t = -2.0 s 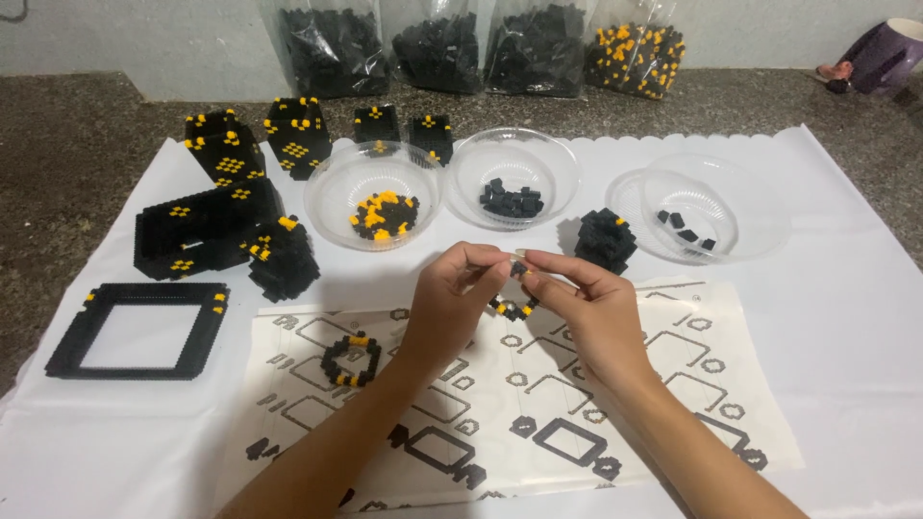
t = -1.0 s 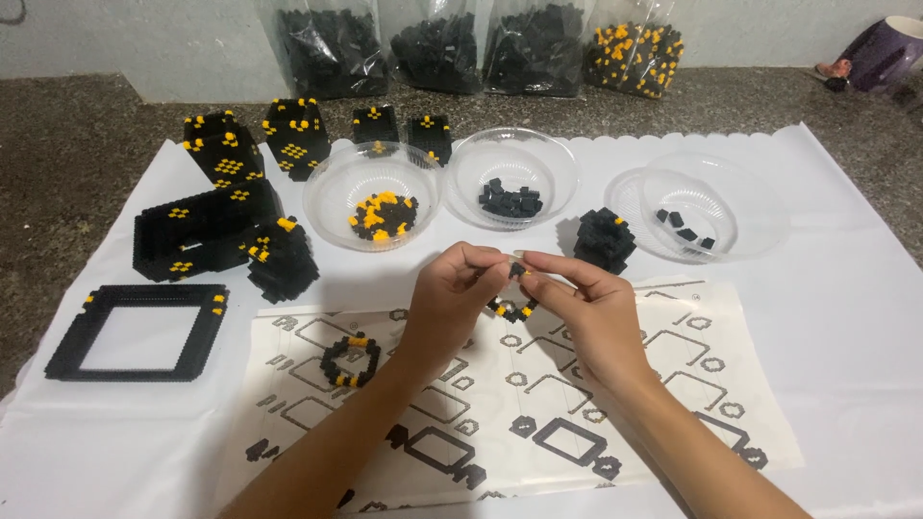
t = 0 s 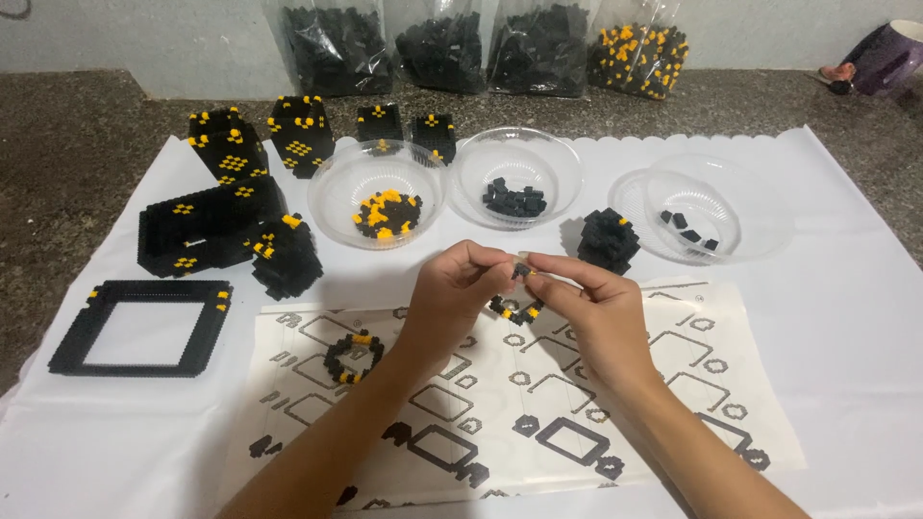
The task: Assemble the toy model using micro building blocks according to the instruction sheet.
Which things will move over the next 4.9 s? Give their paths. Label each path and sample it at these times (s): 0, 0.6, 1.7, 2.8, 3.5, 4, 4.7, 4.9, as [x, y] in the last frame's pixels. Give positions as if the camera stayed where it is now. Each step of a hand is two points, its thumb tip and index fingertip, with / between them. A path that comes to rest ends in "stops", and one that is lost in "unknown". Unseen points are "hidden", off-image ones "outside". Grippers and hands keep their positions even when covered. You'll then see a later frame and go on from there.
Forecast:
left hand: [511, 271]/[512, 269] [515, 267]/[515, 261] [514, 269]/[516, 262] [514, 261]/[517, 241] [518, 269]/[516, 248] [518, 269]/[516, 250] [517, 269]/[517, 251] [512, 273]/[510, 257]

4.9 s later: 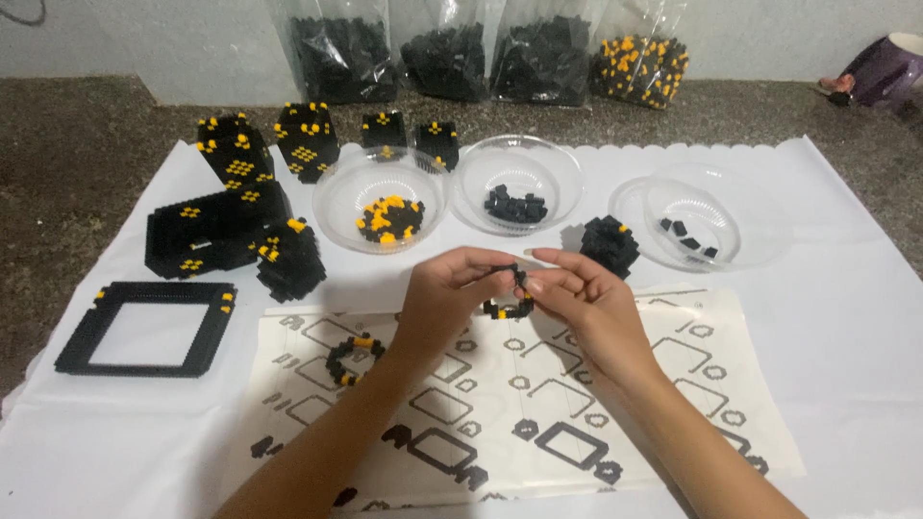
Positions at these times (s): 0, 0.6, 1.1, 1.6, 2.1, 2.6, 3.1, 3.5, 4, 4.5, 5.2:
black and yellow block ring: [509, 296] [516, 334] [519, 348] [522, 358] stops
small white toy hammer: hidden [480, 284] [508, 308] [502, 310] [505, 311] [492, 309] [505, 314] [505, 316] [528, 320] [543, 343] [505, 334]
left hand: [511, 277]/[510, 262] [465, 291]/[448, 265] [480, 325]/[489, 321] [455, 355]/[465, 323] [451, 357]/[468, 320] [445, 368]/[454, 317] [453, 376]/[470, 319] [453, 373]/[471, 319] [480, 366]/[498, 318] [489, 377]/[516, 342] [450, 392]/[469, 342]
right hand: [526, 284]/[533, 255] [535, 329]/[528, 295] [534, 335]/[515, 298] [533, 332]/[512, 310] [531, 335]/[515, 312] [536, 333]/[512, 312] [532, 334]/[514, 315] [545, 321]/[514, 305] [544, 381]/[526, 329] [546, 381]/[516, 311] [544, 383]/[511, 318]

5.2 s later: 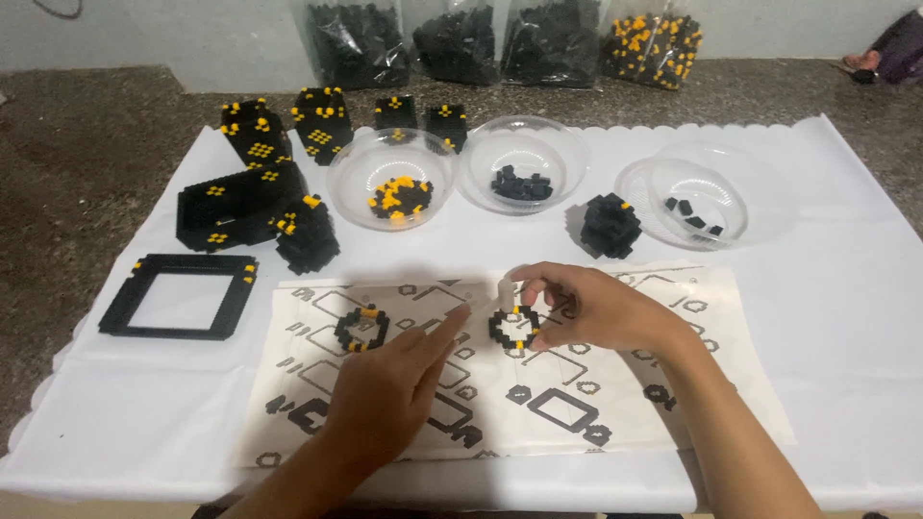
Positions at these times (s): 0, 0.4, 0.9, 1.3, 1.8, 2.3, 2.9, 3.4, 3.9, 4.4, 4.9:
black and yellow block ring: [513, 327] [513, 327] [514, 314] [527, 272] [532, 256] [527, 257] [528, 258] [526, 257] [523, 282] [528, 318] [527, 325]
small white toy hammer: [498, 300] [497, 297] [490, 276] [498, 213] [500, 201] [512, 225] [514, 225] [510, 224] [505, 214] [493, 272] [507, 316]
left hand: [445, 352]/[462, 306] [453, 351]/[464, 304] [442, 319]/[455, 280] [464, 236]/[474, 229] [478, 247]/[499, 241] [494, 258]/[506, 262] [496, 258]/[506, 268] [494, 257]/[504, 264] [478, 251]/[492, 253] [444, 310]/[442, 262] [438, 402]/[466, 333]
right hand: [536, 349]/[507, 288] [535, 348]/[508, 289] [530, 337]/[504, 269] [552, 287]/[546, 230] [557, 270]/[560, 220] [552, 269]/[555, 224] [556, 258]/[555, 228] [551, 256]/[550, 231] [547, 289]/[534, 275] [535, 337]/[513, 275] [535, 339]/[506, 288]

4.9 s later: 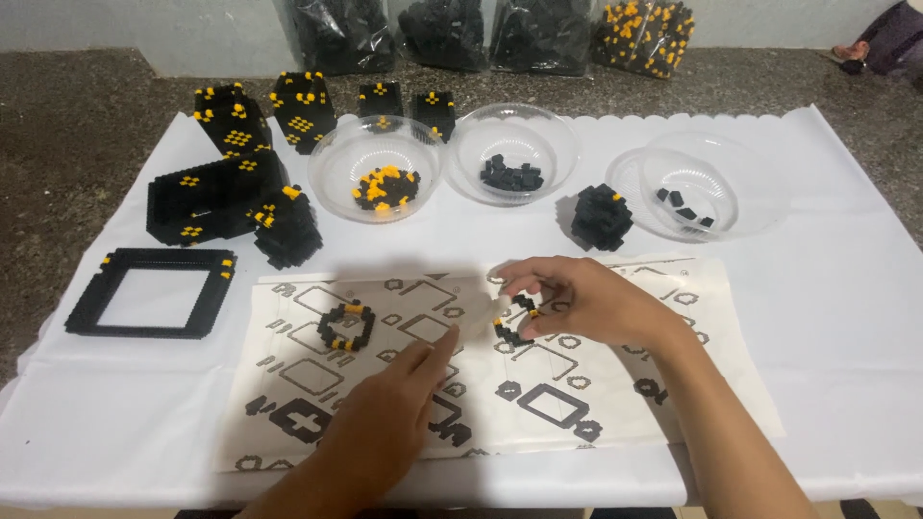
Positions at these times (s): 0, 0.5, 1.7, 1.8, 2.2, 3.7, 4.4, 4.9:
black and yellow block ring: [515, 319] [516, 316] [521, 323] [521, 320] [522, 321] [523, 265] [516, 250] [502, 258]
small white toy hammer: [495, 310] [503, 309] [538, 288] [538, 297] [529, 291] hidden hidden hidden
left hand: [423, 398]/[452, 327] [433, 395]/[463, 332] [459, 366]/[501, 306] [455, 378]/[502, 318] [444, 369]/[493, 306] [503, 267]/[506, 239] [485, 252]/[493, 233] [448, 265]/[462, 227]
right hand: [524, 334]/[493, 280] [527, 332]/[496, 282] [534, 341]/[502, 282] [535, 344]/[500, 282] [534, 350]/[501, 269] [532, 275]/[528, 238] [540, 283]/[525, 222] [528, 293]/[516, 237]

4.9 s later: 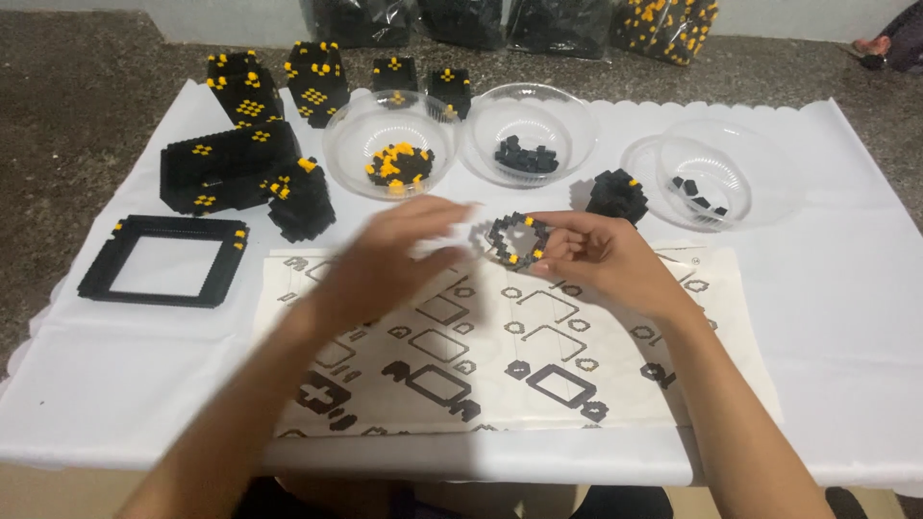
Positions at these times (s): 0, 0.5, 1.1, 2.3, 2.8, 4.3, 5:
black and yellow block ring: [516, 241] [543, 208] [529, 234] [533, 236] [527, 243] [510, 251] [508, 253]
black and yellow block ring: [366, 290] [375, 279] [443, 247] [450, 232] [451, 238] [487, 249] [496, 255]
left hand: [467, 244]/[483, 207] [399, 308]/[402, 241] [442, 234]/[450, 214] [430, 214]/[450, 195] [431, 223]/[446, 199] [473, 277]/[485, 221] [481, 282]/[492, 220]
right hand: [541, 276]/[532, 220] [558, 245]/[557, 194] [553, 261]/[537, 211] [561, 249]/[540, 211] [556, 258]/[535, 221] [537, 263]/[515, 233] [527, 246]/[501, 233]

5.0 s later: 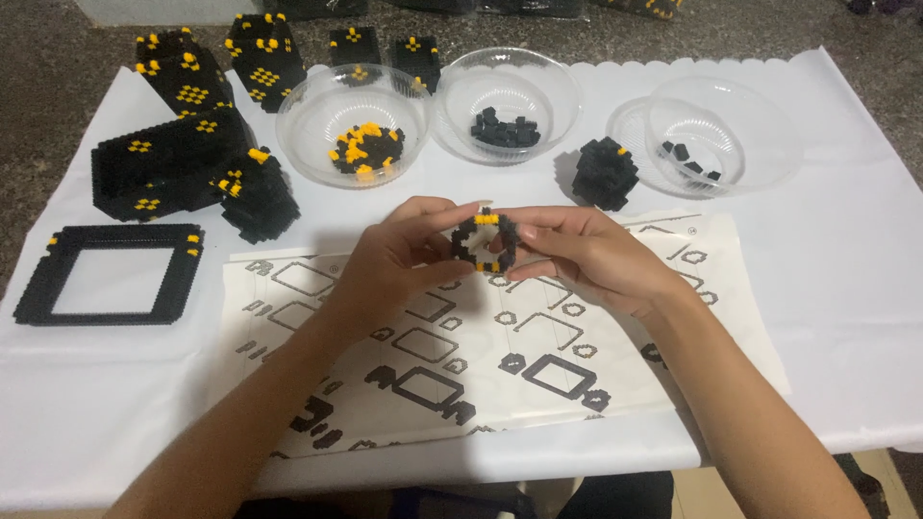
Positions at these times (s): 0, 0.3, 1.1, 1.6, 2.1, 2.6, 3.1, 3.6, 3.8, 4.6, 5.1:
black and yellow block ring: [493, 241] [492, 243] [489, 245] [488, 240] [420, 261] [336, 302] [333, 299] [334, 301] [332, 301] [379, 265] [574, 148]
black and yellow block ring: [480, 241] [481, 243] [484, 244] [485, 239] [419, 258] [335, 299] [333, 296] [332, 298] [332, 298] [379, 261] [573, 144]
small black block tower with a yellow spot: [606, 173] [606, 173] [606, 173] [606, 173] [606, 173] [606, 173] [606, 173] [606, 173] [606, 173] [609, 175] [585, 179]
left hand: [466, 274]/[474, 205] [469, 274]/[476, 207] [473, 275]/[479, 211] [474, 278]/[471, 189] [410, 299]/[409, 201] [331, 350]/[317, 247] [338, 333]/[338, 251] [335, 333]/[348, 279] [342, 330]/[339, 284] [383, 301]/[386, 242] [578, 176]/[596, 124]
right hand: [515, 232]/[484, 218] [511, 240]/[484, 222] [519, 236]/[487, 228] [522, 228]/[489, 227] [508, 236]/[477, 240] [547, 197]/[524, 199] [557, 189]/[538, 199] [533, 226]/[512, 221] [547, 199]/[539, 194] [569, 200]/[656, 128] [555, 207]/[591, 157]

